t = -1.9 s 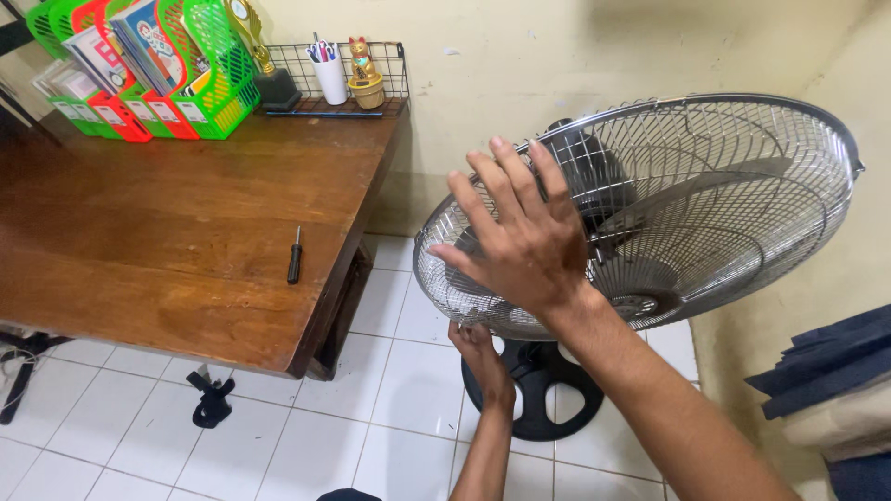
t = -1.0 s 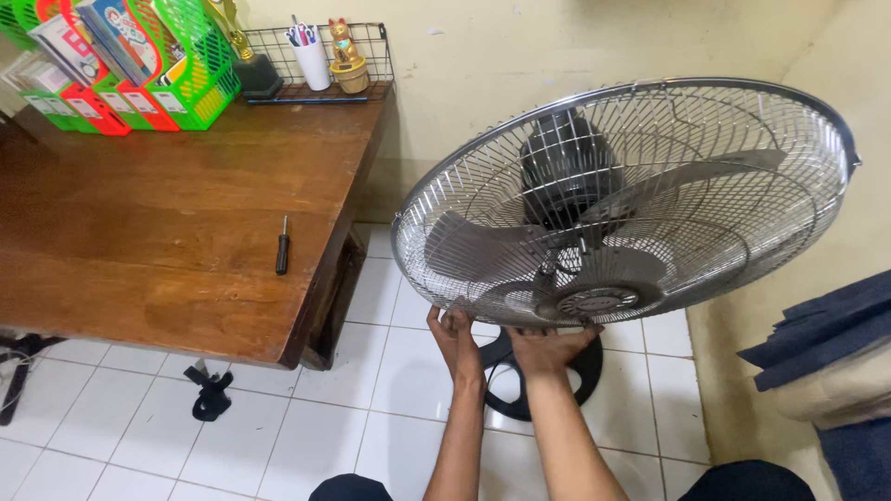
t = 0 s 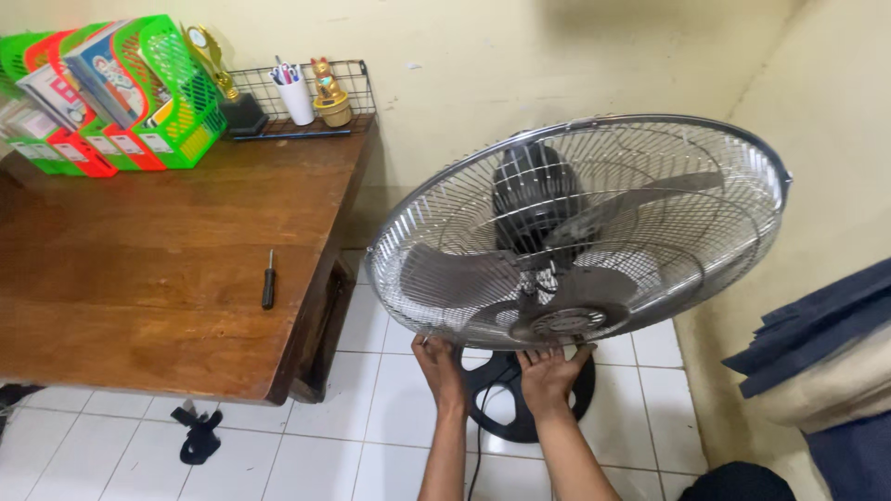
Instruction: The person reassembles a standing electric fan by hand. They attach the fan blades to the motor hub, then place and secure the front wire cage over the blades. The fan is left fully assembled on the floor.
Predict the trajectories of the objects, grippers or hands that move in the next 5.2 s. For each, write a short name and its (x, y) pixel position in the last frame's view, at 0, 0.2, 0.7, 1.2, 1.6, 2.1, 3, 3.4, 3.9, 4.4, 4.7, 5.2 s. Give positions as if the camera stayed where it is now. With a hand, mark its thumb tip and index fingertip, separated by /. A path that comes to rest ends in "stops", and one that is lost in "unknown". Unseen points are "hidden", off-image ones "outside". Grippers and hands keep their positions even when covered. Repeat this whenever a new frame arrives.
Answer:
standing electric fan with wire cage: (571, 239) (556, 245) (522, 248) (528, 246) (536, 249) (511, 239) (510, 242) (510, 245) (507, 245) (501, 240) (488, 240) (498, 239)
left hand: (433, 334)/(430, 327) (419, 331)/(424, 321) (397, 303)/(399, 288) (599, 354)/(522, 299) (720, 373)/(824, 311) (708, 364)/(757, 313) (706, 367)/(753, 318) (697, 370)/(747, 321) (710, 368)/(749, 321) (714, 356)/(741, 322) (735, 353)/(728, 328) (741, 353)/(742, 328)
right hand: (600, 343)/(551, 327) (661, 345)/(627, 325) (706, 341)/(724, 289) (674, 351)/(713, 303) (668, 360)/(723, 299) (678, 391)/(667, 364) (674, 363)/(655, 357) (677, 363)/(660, 359) (677, 363)/(660, 364) (667, 362)/(639, 374) (735, 374)/(683, 366) (737, 333)/(694, 320)

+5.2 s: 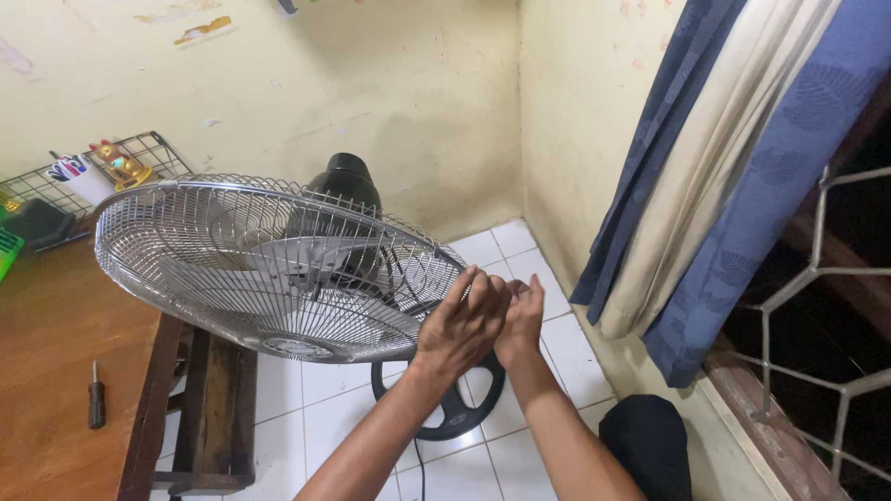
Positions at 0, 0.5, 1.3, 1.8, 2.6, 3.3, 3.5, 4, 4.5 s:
standing electric fan with wire cage: (290, 273) (292, 280) (300, 283) (278, 289) (276, 290) (294, 291) (280, 295) (299, 282) (292, 281)
left hand: (496, 304)/(493, 283) (498, 296)/(491, 281) (409, 326)/(385, 309) (265, 247)/(161, 185) (274, 235)/(181, 202) (288, 236)/(194, 212) (280, 231)/(189, 205) (218, 301)/(112, 268) (193, 347)/(133, 328)
right hand: (536, 280)/(505, 280) (486, 333)/(466, 315) (465, 297)/(493, 242) (276, 275)/(315, 160) (380, 255)/(424, 175) (427, 236)/(466, 184) (347, 236)/(386, 164) (270, 222)/(298, 157) (274, 220)/(311, 162)

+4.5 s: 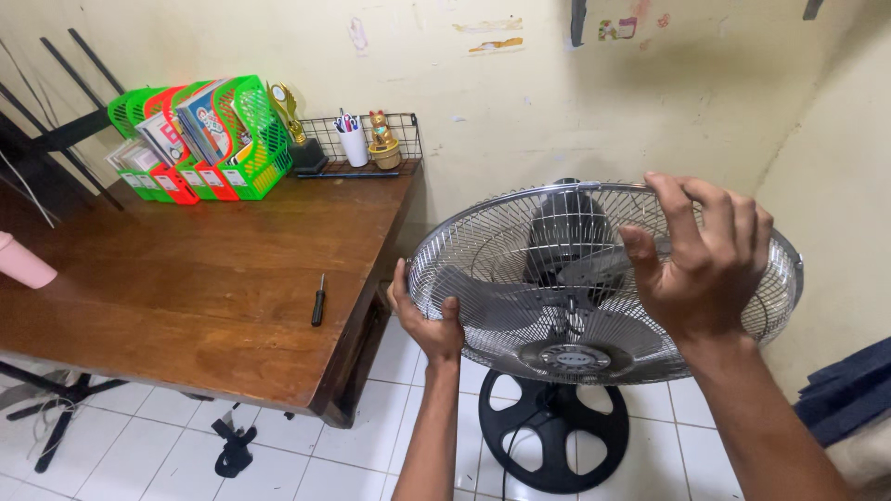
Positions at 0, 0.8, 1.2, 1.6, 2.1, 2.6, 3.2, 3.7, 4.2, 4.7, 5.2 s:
left hand: (456, 300)/(400, 263) (454, 338)/(447, 319) (453, 343)/(458, 334) (450, 350)/(455, 335) (448, 356)/(453, 335) (452, 355)/(450, 339) (456, 356)/(454, 345) (500, 391)/(460, 365) (572, 490)/(531, 398) (582, 490)/(535, 399) (580, 491)/(534, 401)
right hand: (625, 227)/(656, 186) (621, 231)/(651, 182) (626, 227)/(654, 181) (624, 246)/(658, 188) (762, 370)/(774, 349) (686, 369)/(717, 346) (683, 371)/(728, 347) (646, 432)/(691, 381) (620, 466)/(652, 399) (605, 475)/(639, 406) (596, 476)/(629, 407)

